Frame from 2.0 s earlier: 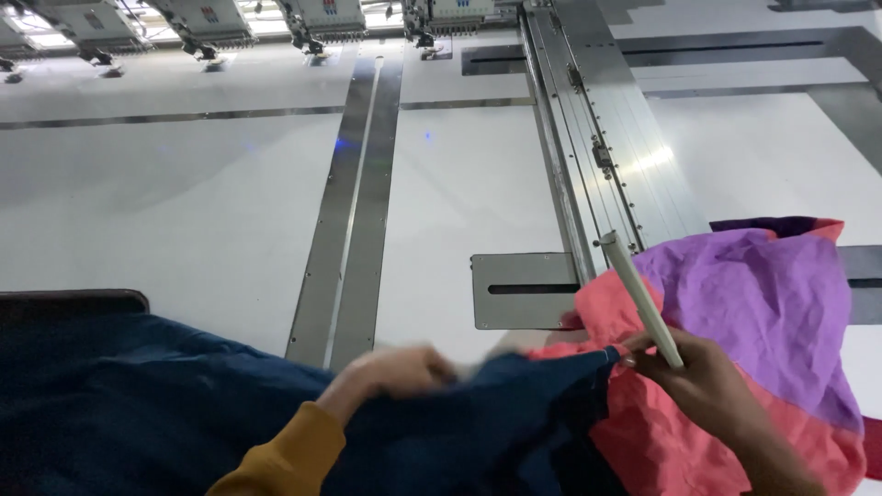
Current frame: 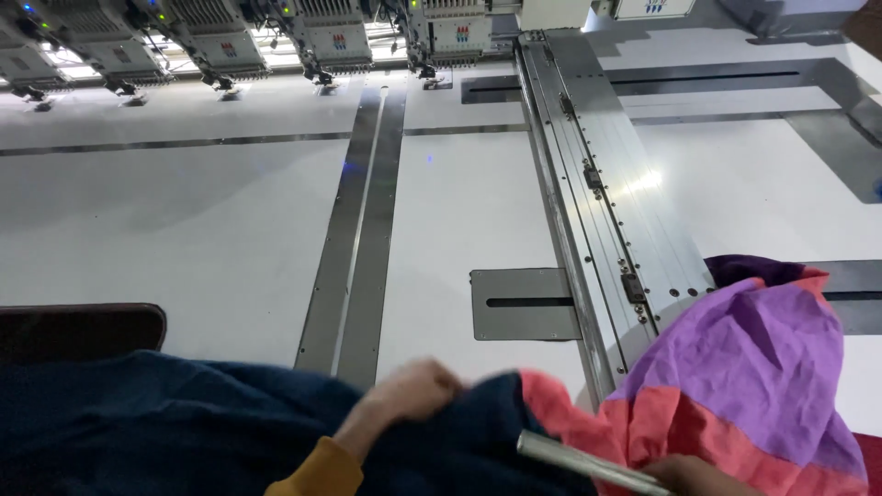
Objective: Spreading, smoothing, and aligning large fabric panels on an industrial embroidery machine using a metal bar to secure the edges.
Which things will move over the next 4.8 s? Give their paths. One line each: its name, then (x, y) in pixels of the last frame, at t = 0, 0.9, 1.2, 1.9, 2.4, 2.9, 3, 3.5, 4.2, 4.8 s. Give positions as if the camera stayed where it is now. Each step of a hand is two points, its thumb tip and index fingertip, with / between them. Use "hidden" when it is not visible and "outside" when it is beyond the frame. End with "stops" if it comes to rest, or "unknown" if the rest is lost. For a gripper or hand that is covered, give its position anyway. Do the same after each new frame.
long navy fabric with pink and purple end panels: (455, 434) (450, 396) (445, 393) (464, 404) (471, 403) (449, 402) (452, 401) (450, 417) (456, 411) (454, 422)
metal clamp bar: (595, 466) (603, 419) (614, 392) (577, 412) (602, 483) (557, 361) (559, 374) (568, 393) (532, 373) (554, 383)
left hand: (449, 394)/(464, 400) (437, 401)/(426, 373) (477, 448)/(463, 434) (468, 430)/(437, 381) (398, 344)/(391, 305) (436, 440)/(418, 414) (468, 482)/(427, 417) outside/(430, 457) (433, 449)/(429, 448) (438, 405)/(395, 334)
right hand: outside/(639, 490) (637, 472)/(639, 475) (632, 441)/(627, 437) (575, 477)/(587, 445) outside/(612, 460) (548, 409)/(564, 395) (550, 416)/(572, 390) (567, 444)/(583, 404) (519, 410)/(534, 357) (528, 439)/(563, 360)

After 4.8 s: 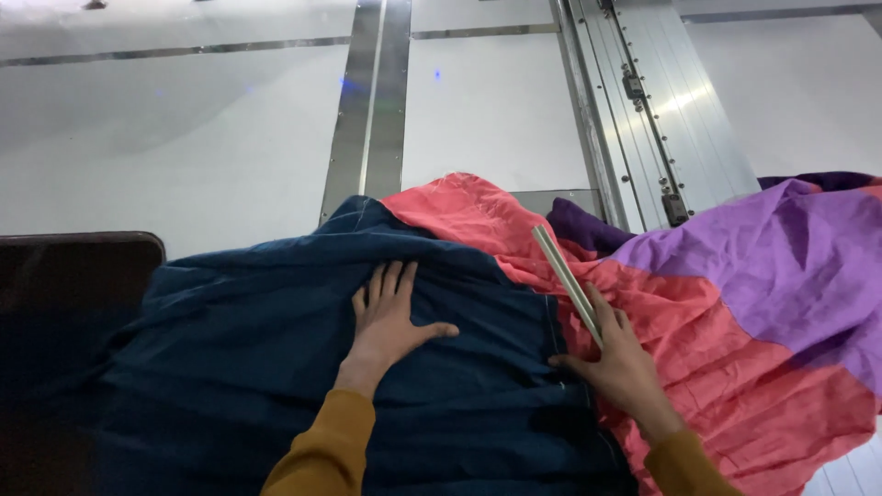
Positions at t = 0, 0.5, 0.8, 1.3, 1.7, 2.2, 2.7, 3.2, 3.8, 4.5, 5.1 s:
long navy fabric with pink and purple end panels: (475, 344) (475, 338) (470, 339) (461, 343) (442, 307) (458, 319) (468, 317) (469, 316) (464, 312) (468, 288) (448, 296)
metal clamp bar: (580, 306) (611, 322) (613, 337) (536, 223) (750, 132) (598, 257) (595, 297) (591, 301) (642, 239) (609, 304) (565, 250)
left hand: (458, 328)/(412, 259) (470, 419)/(427, 321) (475, 450)/(431, 353) (455, 434)/(464, 393) (480, 418)/(477, 400) (497, 416)/(500, 411) (441, 329)/(444, 308) (452, 305)/(443, 274) (423, 304)/(413, 275) (427, 277)/(412, 242) (520, 401)/(495, 358)
right hand: (551, 361)/(590, 283) (581, 320)/(586, 309) (581, 345)/(588, 337) (515, 263)/(539, 236) (678, 169)/(679, 168) (582, 293)/(591, 305) (577, 327)/(585, 316) (594, 340)/(599, 317) (634, 282)/(631, 280) (579, 355)/(611, 312) (574, 261)/(568, 241)

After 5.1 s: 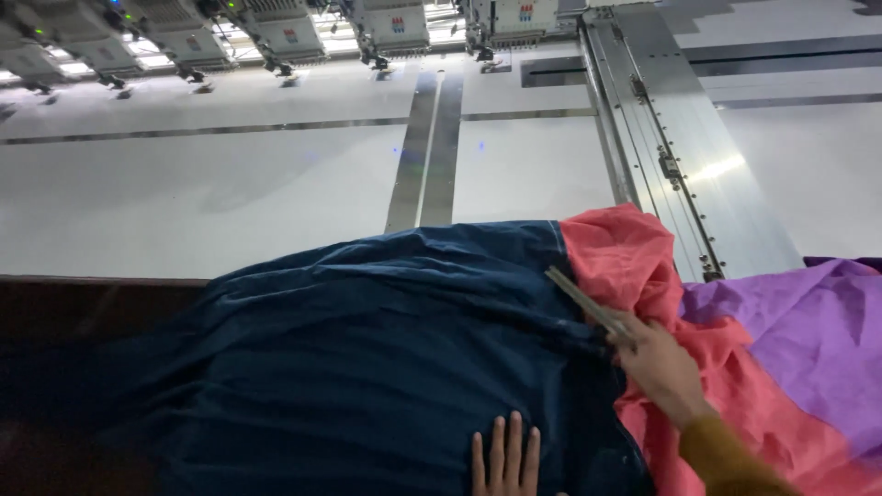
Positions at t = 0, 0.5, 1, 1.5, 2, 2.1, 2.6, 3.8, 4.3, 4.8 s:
long navy fabric with pink and purple end panels: (489, 358) (495, 363) (494, 365) (498, 363) (498, 360) (500, 363) (108, 259) stops
metal clamp bar: (606, 320) (572, 344) (597, 339) (621, 342) (615, 350) (631, 358) (678, 384) (472, 297) (31, 457) outside
left hand: (562, 475)/(535, 426) outside/(537, 436) (534, 462)/(516, 434) (532, 469)/(514, 443) (535, 468)/(521, 456) (526, 448)/(514, 468) (515, 455)/(531, 424) (155, 458)/(180, 432) outside outside
right hand: (617, 332)/(609, 311) (563, 348)/(565, 312) (592, 348)/(592, 326) (610, 334)/(615, 320) (606, 351)/(612, 331) (622, 366)/(630, 338) (688, 438)/(698, 410) (474, 357)/(503, 326) (8, 481)/(46, 441) outside

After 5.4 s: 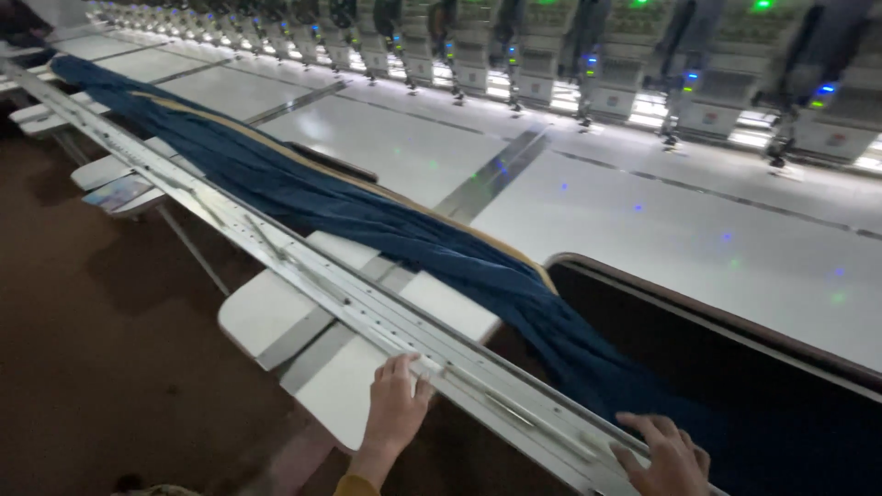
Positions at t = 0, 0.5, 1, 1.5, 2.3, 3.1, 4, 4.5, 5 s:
left hand: (425, 375)/(421, 358) (253, 279)/(250, 268) (84, 255)/(81, 239) outside outside outside outside outside outside
right hand: (609, 446)/(613, 416) (370, 271)/(379, 259) (164, 252)/(187, 241) (65, 187)/(88, 180) (50, 132)/(68, 130) (4, 100)/(18, 102) outside/(6, 78) outside/(7, 63) outside/(14, 62)

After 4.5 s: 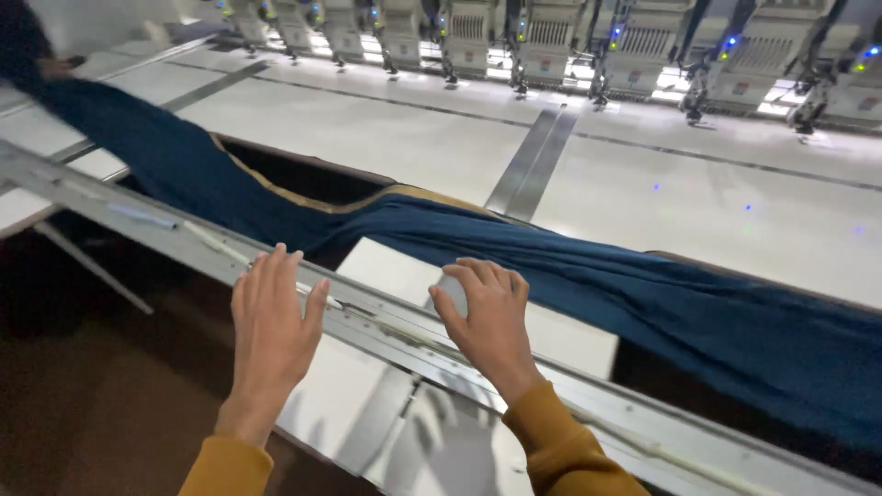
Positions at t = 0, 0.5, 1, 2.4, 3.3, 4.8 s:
long navy fabric with pink and purple end panels: (482, 248) (482, 248) (482, 248) (322, 208) (316, 167) (455, 226)
left hand: (327, 283)/(300, 255) (260, 213)/(255, 194) (276, 149)/(279, 136) (319, 196)/(322, 185) (356, 150)/(383, 130) (602, 200)/(591, 211)
right hand: (434, 290)/(444, 271) (353, 246)/(376, 238) (344, 184)/(367, 184) (312, 233)/(354, 219) (402, 101)/(409, 83) (604, 246)/(626, 223)

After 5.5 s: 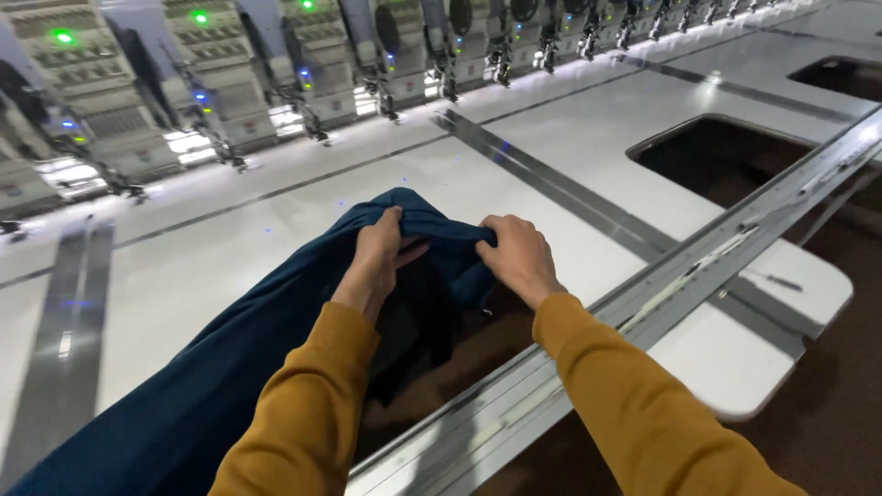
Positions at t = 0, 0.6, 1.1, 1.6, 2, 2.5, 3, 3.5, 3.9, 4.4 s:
long navy fabric with pink and purple end panels: (276, 331) (442, 221) (546, 172) (675, 97) (716, 71) (760, 38) (780, 24) (797, 25) (807, 29) (811, 32)
left hand: (401, 206)/(390, 227) (529, 140)/(504, 159) (584, 98)/(564, 101) (702, 51)/(664, 63) (716, 45)/(689, 46) (742, 22)/(713, 25) (771, 3)/(743, 10) (775, 16)/(769, 12) (783, 18)/(771, 12) (790, 20)/(769, 30)
right hand: (481, 245)/(481, 233) (648, 155)/(647, 166) (726, 101)/(709, 97) (812, 52)/(793, 53) (816, 37)/(800, 39) (855, 5)/(836, 4) (843, 7)/(829, 4) (829, 20)/(819, 8) (823, 20)/(813, 4) (813, 15)/(806, 17)

